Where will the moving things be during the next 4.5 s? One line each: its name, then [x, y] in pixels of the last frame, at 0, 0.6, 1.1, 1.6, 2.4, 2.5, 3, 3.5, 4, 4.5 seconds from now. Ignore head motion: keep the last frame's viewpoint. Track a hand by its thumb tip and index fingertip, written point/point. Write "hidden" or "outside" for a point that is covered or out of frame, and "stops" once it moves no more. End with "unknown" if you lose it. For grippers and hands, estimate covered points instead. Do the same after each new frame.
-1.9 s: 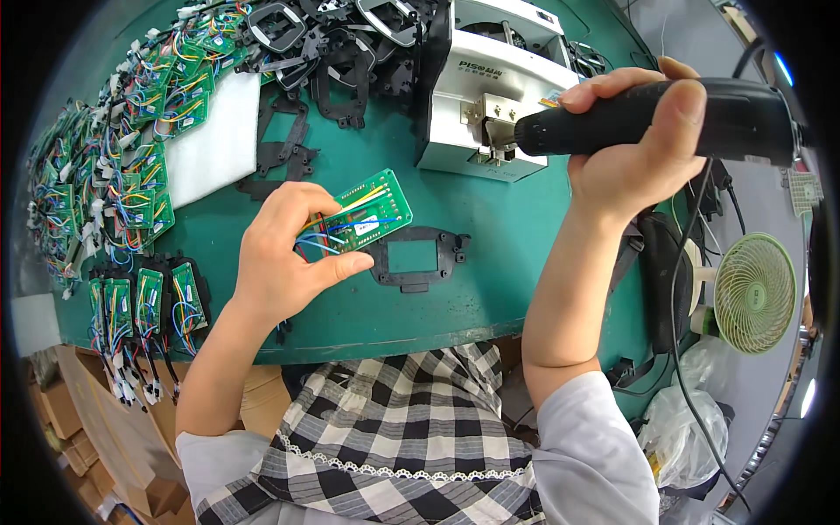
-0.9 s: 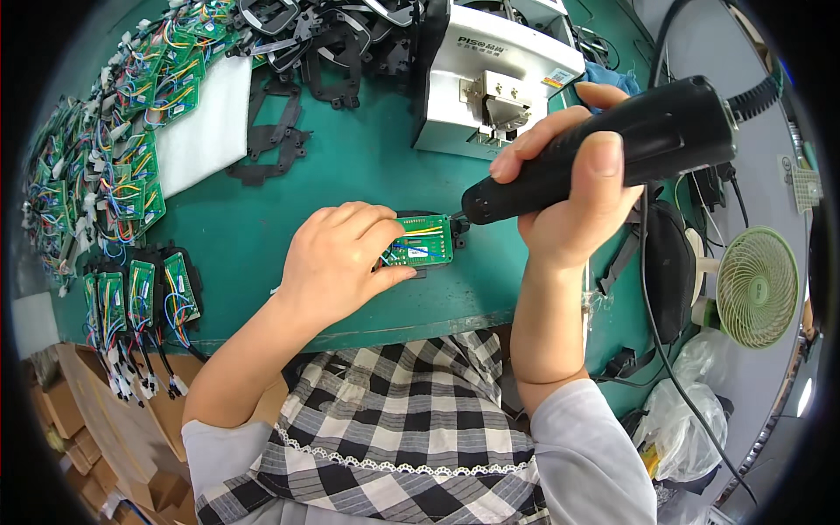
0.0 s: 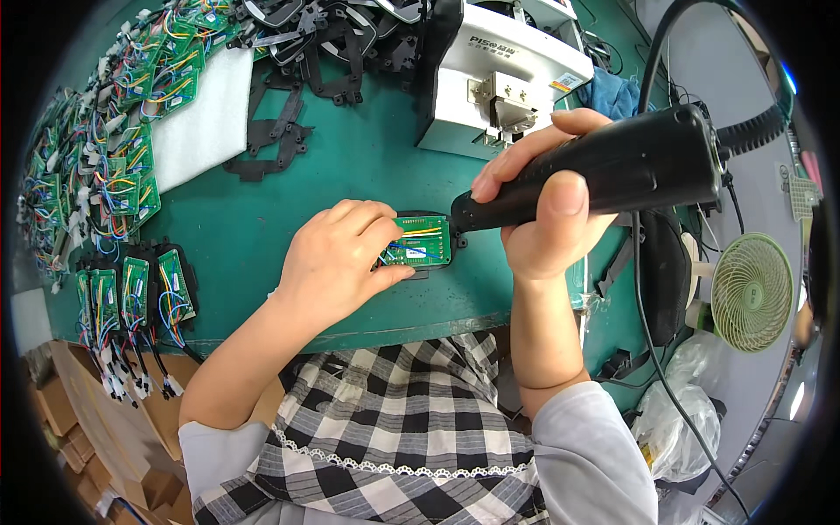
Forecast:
black electric screwdriver: [593, 168] [678, 128] [647, 130] [593, 169] [675, 148] [681, 119] [595, 113] [500, 77] [433, 65] [561, 86]
green circuit board with wires: [408, 241] [405, 242] [407, 217] [409, 216] [415, 222] [415, 224] stops
black plastic bezel frame: [416, 243] [413, 243] [412, 219] [414, 218] [420, 224] stops
left hand: [400, 273]/[392, 235] [376, 290]/[386, 232] [378, 252]/[372, 197] [380, 251]/[373, 199] [386, 256]/[377, 210] [386, 257]/[379, 211] [385, 254]/[384, 218] [386, 253]/[394, 219] [386, 251]/[399, 224] [388, 251]/[396, 226]
right hand: [567, 185]/[559, 107] [763, 134]/[704, 57] [696, 116]/[632, 42] [566, 180]/[561, 104] [752, 153]/[693, 70] [760, 117]/[700, 46] [636, 87]/[574, 26] [418, 69]/[441, 30] [336, 100]/[368, 49] [538, 45]/[510, 23]

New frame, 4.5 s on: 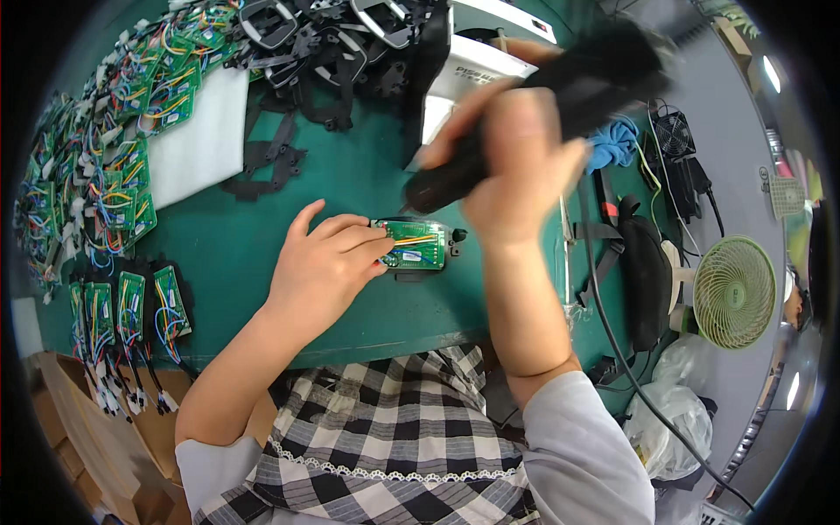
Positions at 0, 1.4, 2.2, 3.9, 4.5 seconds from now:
black electric screwdriver: [538, 118] [501, 199] [567, 182] stops
green circuit board with wires: hidden hidden hidden [177, 95] [273, 143]
left hand: [378, 269]/[385, 246] [376, 243]/[378, 235] [402, 263]/[407, 223] [174, 112]/[178, 76] [267, 187]/[249, 120]
right hand: [518, 84]/[495, 56] [473, 226]/[475, 118] [674, 172]/[590, 91] [648, 186]/[597, 124] [637, 175]/[592, 122]

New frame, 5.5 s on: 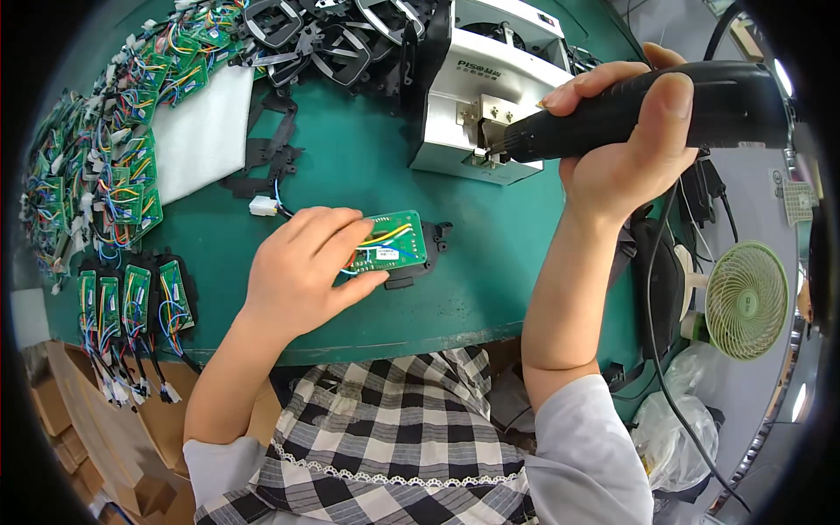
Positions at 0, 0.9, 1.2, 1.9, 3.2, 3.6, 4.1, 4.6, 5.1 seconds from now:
black electric screwdriver: [637, 115] [631, 133] [606, 157] [533, 154] [556, 187] [556, 194] [630, 105] [471, 121] [391, 124]
green circuit board with wires: [381, 243] [380, 248] [391, 252] [389, 251] [392, 242] [393, 243] [401, 248] [400, 248] [385, 258]
left hand: [370, 272]/[364, 227] [373, 277]/[361, 236] [387, 280]/[377, 241] [387, 283]/[380, 240] [369, 275]/[379, 230] [370, 276]/[379, 232] [376, 282]/[364, 239] [374, 274]/[372, 244] [385, 271]/[375, 244]
right hand: [682, 94]/[641, 44] [678, 87]/[648, 57] [641, 120]/[597, 73] [473, 179]/[479, 104] [532, 205]/[527, 125] [540, 221]/[519, 129] [673, 53]/[635, 34] [468, 91]/[429, 45] [291, 209]/[321, 105]

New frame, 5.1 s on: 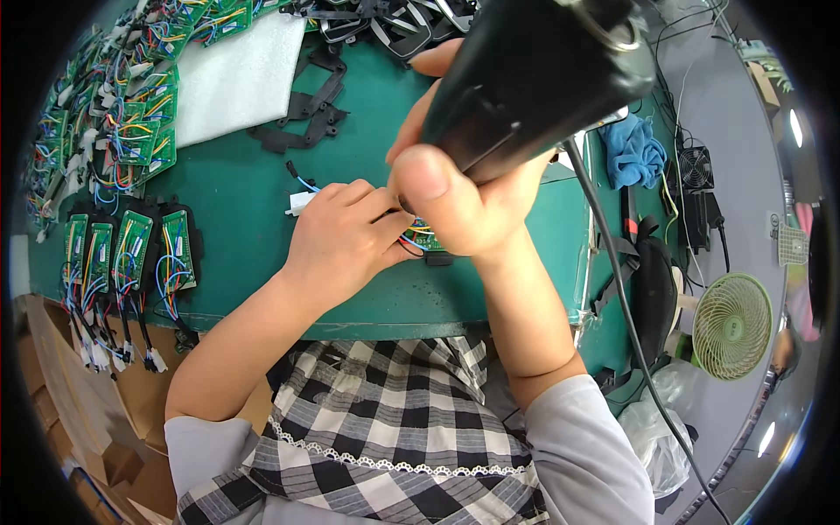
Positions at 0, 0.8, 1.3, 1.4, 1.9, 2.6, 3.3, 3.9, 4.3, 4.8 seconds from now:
black electric screwdriver: [514, 98] [683, 143] [562, 187] [553, 186] [529, 210] [600, 178] [585, 192] [589, 195] [585, 195] [578, 191]
green circuit board with wires: [425, 234] [437, 228] [426, 227] [423, 228] [415, 226] [97, 232] [77, 237] stops
black plastic bezel frame: [434, 244] [436, 232] [434, 246] [433, 246] [429, 245] [100, 236] stops
left hand: [415, 248]/[411, 219] [402, 224]/[398, 211] [407, 220]/[406, 207] [405, 219]/[408, 204] [401, 213]/[402, 206] [99, 245]/[79, 221] [377, 35]/[395, 14] [253, 39]/outside [235, 58]/[271, 17] [309, 33]/[329, 7]
right hand: [398, 154]/[427, 60] [718, 111]/[681, 74] [562, 216]/[532, 101] [551, 215]/[522, 99] [521, 239]/[487, 107] [665, 160]/[618, 123] [652, 181]/[614, 134] [649, 188]/[613, 145] [642, 183]/[604, 145] [628, 179]/[589, 147]

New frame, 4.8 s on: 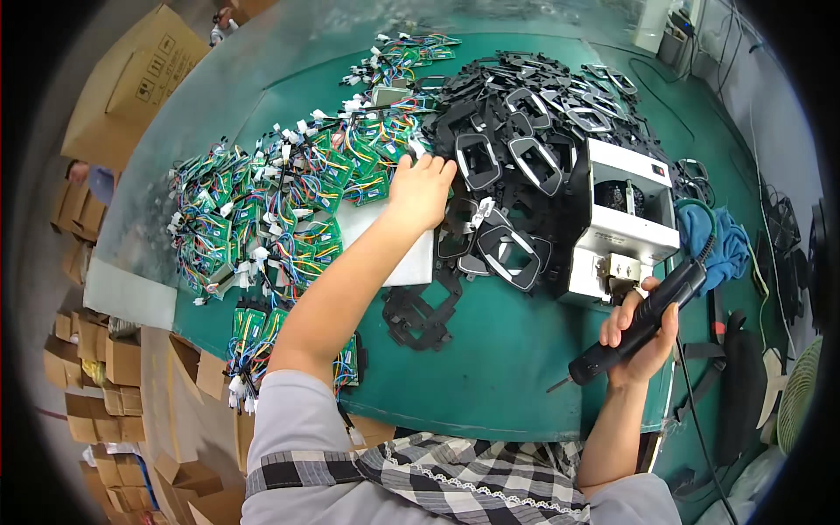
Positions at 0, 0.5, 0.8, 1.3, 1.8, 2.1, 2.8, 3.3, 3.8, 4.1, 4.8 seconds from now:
black electric screwdriver: [638, 323] [635, 321] [634, 322] [643, 326] [658, 325] [654, 328] [648, 327] [644, 321] [644, 314] [645, 318] [649, 330]
green circuit board with wires: hidden [412, 122] [361, 268] [377, 275] [377, 275] [377, 275] [457, 242] [506, 357] [525, 360] stops
black plastic bezel frame: [478, 160] [478, 160] [478, 160] [488, 193] [524, 365] stops
left hand: [435, 195]/[445, 171] [403, 98]/[399, 98] [378, 264]/[374, 259] [474, 206]/[480, 189] [533, 360]/[521, 346] [367, 268]/[390, 236] [434, 281]/[426, 230] [481, 376]/[491, 341] [436, 445]/[449, 419] [393, 454]/[396, 433] [401, 471]/[410, 440]
right hand: [678, 303]/[648, 281] [676, 300]/[644, 279] [675, 304]/[642, 281] [681, 303]/[655, 274] [707, 314]/[677, 273] [703, 319]/[673, 276] [690, 309]/[665, 277] [660, 303]/[638, 277] [652, 299]/[634, 274] [658, 303]/[634, 290] [697, 302]/[675, 272]

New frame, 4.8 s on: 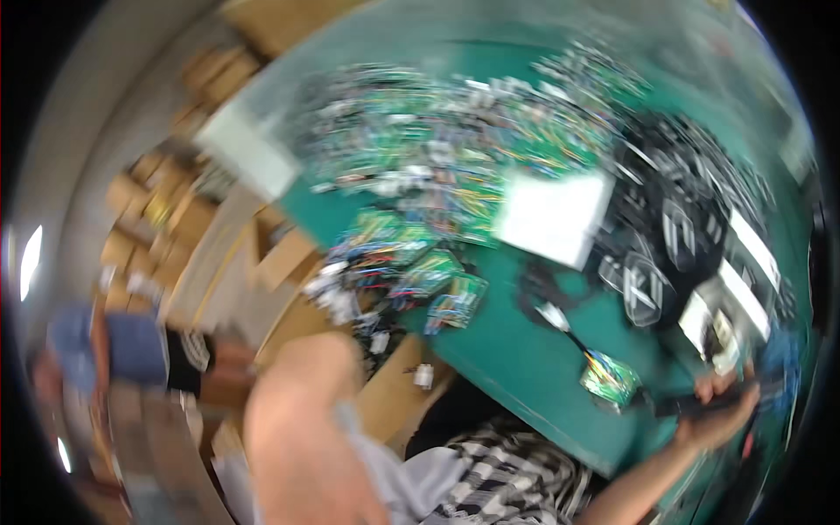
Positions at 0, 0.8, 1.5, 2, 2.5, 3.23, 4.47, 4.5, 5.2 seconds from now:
black electric screwdriver: [709, 400] [703, 384] [775, 359] [749, 379] [726, 369] [745, 376] [714, 395] [713, 395] [779, 370]
left hand: [461, 446]/[481, 418] [585, 399]/[597, 345] [572, 390]/[593, 354] [573, 380]/[590, 345] [574, 392]/[596, 359] [574, 392]/[594, 357] [576, 391]/[590, 360] [577, 390]/[590, 360] [580, 396]/[595, 367]
right hand: [755, 388]/[747, 355] [748, 367]/[734, 343] [786, 340]/[787, 315] [769, 372]/[769, 330] [723, 355]/[732, 325] [760, 370]/[764, 327] [712, 397]/[729, 349] [710, 398]/[728, 350] unknown

